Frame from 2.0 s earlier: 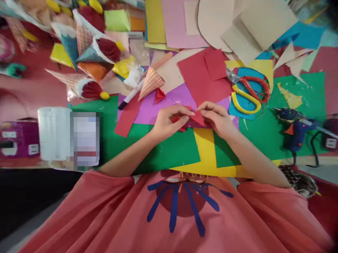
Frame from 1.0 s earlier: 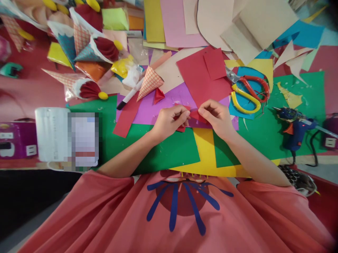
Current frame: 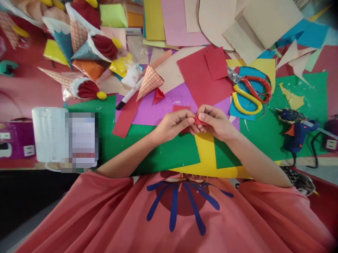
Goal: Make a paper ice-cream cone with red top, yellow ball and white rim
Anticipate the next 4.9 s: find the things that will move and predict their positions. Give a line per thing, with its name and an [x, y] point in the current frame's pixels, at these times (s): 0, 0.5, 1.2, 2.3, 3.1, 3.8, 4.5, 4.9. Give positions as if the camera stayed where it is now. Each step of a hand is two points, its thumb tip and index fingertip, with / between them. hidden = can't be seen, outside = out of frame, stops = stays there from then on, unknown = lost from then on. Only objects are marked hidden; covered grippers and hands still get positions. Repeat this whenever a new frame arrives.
folded red paper triangle: [199, 120] [195, 112] [200, 111] [201, 119] [195, 115] stops
folded red paper triangle: [158, 96] [158, 96] [161, 97] [186, 119] [185, 113] [186, 113] [188, 111] [188, 111]
blue hot glue gun: [298, 127] [298, 127] [298, 127] [298, 127] [299, 127] [304, 101] [234, 106] [233, 106]
left hand: [199, 119]/[197, 125] [192, 109]/[188, 116] [168, 95]/[167, 89] [194, 117]/[189, 121] [190, 111]/[184, 113] [193, 106]/[183, 113] stops
right hand: [198, 114]/[200, 119] [201, 110]/[203, 116] [203, 109]/[207, 117] [193, 119]/[196, 123] [278, 134]/[296, 140] [272, 112]/[283, 112] [221, 115]/[221, 121] [219, 114]/[221, 122]

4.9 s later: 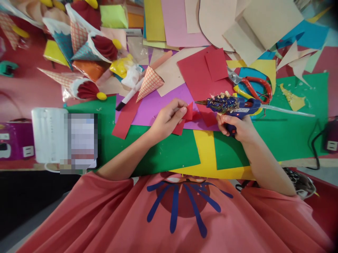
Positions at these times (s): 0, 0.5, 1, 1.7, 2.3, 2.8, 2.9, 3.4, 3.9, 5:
folded red paper triangle: [189, 112] [189, 112] [189, 112] [188, 112] [187, 110] [186, 109] [185, 109] [184, 107] stops
blue hot glue gun: [234, 108] [233, 108] [233, 108] [232, 110] [230, 110] [229, 111] [229, 111] [229, 112] [228, 113] [287, 129]
left hand: [192, 107]/[185, 113] [191, 108]/[185, 113] [191, 108]/[186, 113] [190, 108]/[183, 113] [189, 106]/[182, 111] [188, 105]/[182, 110] [188, 104]/[181, 110] [186, 103]/[180, 108] [185, 102]/[179, 107] [182, 101]/[178, 106]
right hand: [219, 115]/[221, 122] [219, 115]/[222, 122] [218, 117]/[221, 123] [217, 118]/[220, 124] [216, 119]/[218, 124] [215, 120]/[218, 124] [215, 120]/[218, 124] [215, 121]/[218, 125] [214, 121]/[219, 126] [298, 117]/[294, 122]

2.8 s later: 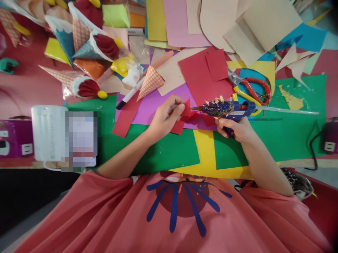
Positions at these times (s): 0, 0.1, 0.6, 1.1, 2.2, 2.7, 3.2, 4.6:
folded red paper triangle: [193, 115] [193, 115] [193, 115] [193, 115] [193, 115] [188, 116] [208, 108] [198, 112]
blue hot glue gun: [229, 111] [229, 111] [228, 112] [227, 113] [285, 129] stops
left hand: [189, 104]/[182, 110] [188, 104]/[182, 110] [187, 102]/[180, 107] [186, 101]/[180, 106] [182, 100]/[179, 105] [184, 100]/[179, 105] [186, 102]/[181, 109] [191, 109]/[184, 112]
right hand: [215, 120]/[218, 123] [215, 119]/[217, 124] [215, 120]/[218, 125] [214, 121]/[219, 126] [296, 117]/[292, 122] [198, 117]/[186, 115] [211, 100]/[209, 107] [198, 113]/[199, 108]

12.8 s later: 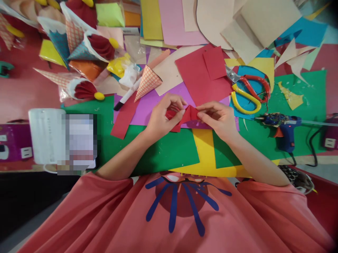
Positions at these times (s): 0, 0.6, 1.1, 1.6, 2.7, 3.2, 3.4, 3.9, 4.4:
folded red paper triangle: [194, 114] [194, 112] [192, 115] [192, 115] [193, 118] stops
left hand: [184, 111]/[181, 109] [185, 111]/[185, 112] [185, 113]/[183, 118] [185, 113]/[183, 117] [184, 113]/[184, 116] [185, 113]/[183, 117] [187, 116]/[186, 119] [187, 117]/[187, 121] [195, 125]/[187, 121]
right hand: [195, 114]/[194, 111] [197, 113]/[195, 112] [196, 116]/[193, 117] [195, 116]/[194, 117] [196, 117]/[192, 116] [195, 116]/[191, 117] [193, 117]/[192, 119] [194, 118]/[194, 122] [190, 120]/[194, 124]

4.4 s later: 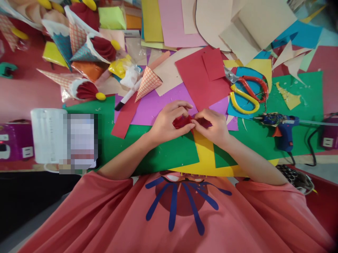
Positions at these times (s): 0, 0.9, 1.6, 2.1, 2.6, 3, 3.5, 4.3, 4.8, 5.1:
left hand: [195, 125]/[187, 121] [186, 114]/[187, 114] [186, 115]/[186, 115] [188, 118]/[188, 117] stops
right hand: [190, 120]/[194, 124] [195, 121]/[188, 110] [192, 121]/[193, 115] [192, 119]/[192, 119] [192, 120]/[191, 121] [192, 119]/[193, 123] stops

